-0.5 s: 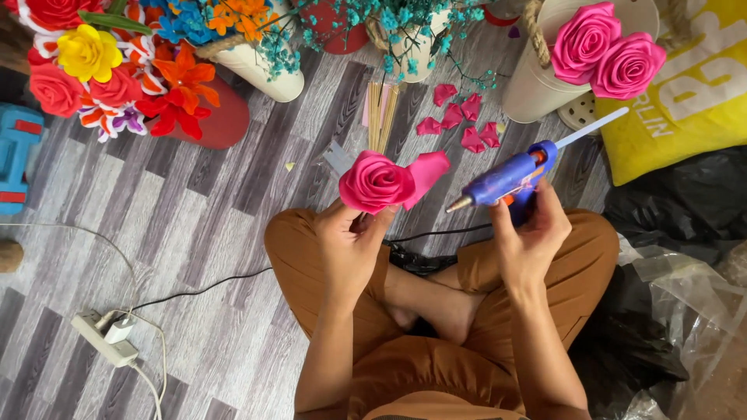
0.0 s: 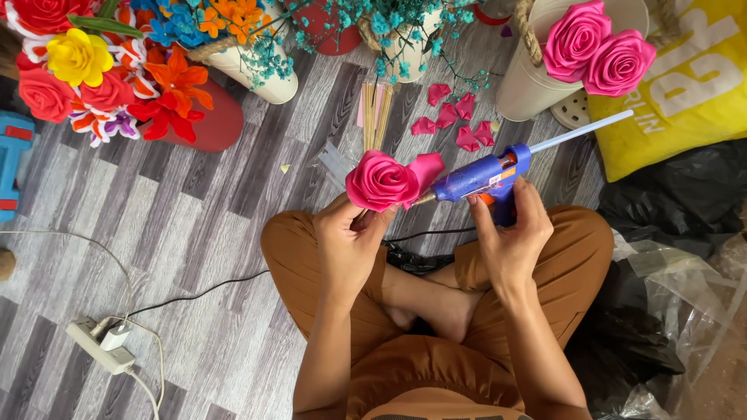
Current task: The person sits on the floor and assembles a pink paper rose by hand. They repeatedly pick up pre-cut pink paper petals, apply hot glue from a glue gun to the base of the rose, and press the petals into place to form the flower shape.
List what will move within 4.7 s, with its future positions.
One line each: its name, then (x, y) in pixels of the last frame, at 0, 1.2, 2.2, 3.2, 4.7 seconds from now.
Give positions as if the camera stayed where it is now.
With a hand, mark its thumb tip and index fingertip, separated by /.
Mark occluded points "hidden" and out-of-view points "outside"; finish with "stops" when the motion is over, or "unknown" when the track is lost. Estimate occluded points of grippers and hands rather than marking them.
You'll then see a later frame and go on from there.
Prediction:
pink handmade rose: (381, 182) (372, 187) (368, 190) (386, 198) (451, 265)
blue hot glue gun: (484, 178) (494, 178) (500, 174) (453, 182) (468, 185)
pink petal: (425, 171) (415, 184) (414, 191) (457, 211) (530, 349)
left hand: (393, 203)/(392, 197) (391, 209)/(391, 204) (393, 215)/(390, 207) (431, 221)/(421, 233) (454, 269)/(456, 231)
right hand: (474, 197)/(500, 182) (483, 193)/(513, 179) (490, 187)/(521, 173) (465, 195)/(470, 185) (563, 347)/(575, 323)

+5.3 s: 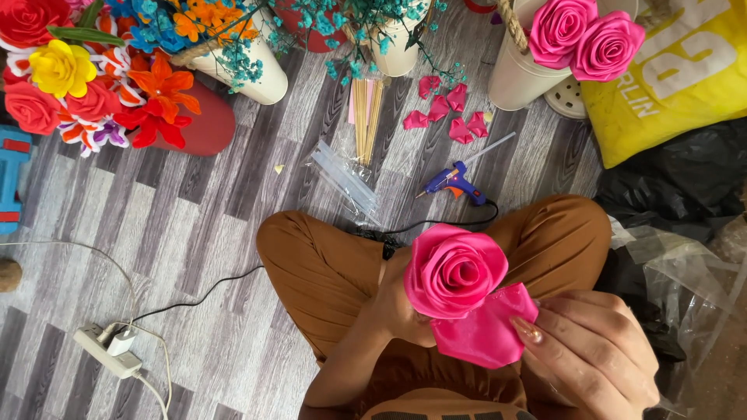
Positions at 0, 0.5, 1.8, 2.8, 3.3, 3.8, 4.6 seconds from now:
pink handmade rose: (455, 272) (461, 288) (459, 313) (468, 318) (467, 308) (463, 253) (458, 239)
left hand: (462, 315)/(456, 245) (468, 297)/(463, 248) (468, 273)/(453, 276) (472, 260)/(445, 267) (468, 248)/(468, 250) (457, 211)/(463, 204) (456, 214)/(458, 194)
right hand: (526, 355)/(534, 328) (516, 345)/(519, 320) (512, 345)/(518, 309) (514, 298)/(500, 275) (526, 290)/(503, 272) (502, 236)/(480, 219) (491, 222)/(478, 217)

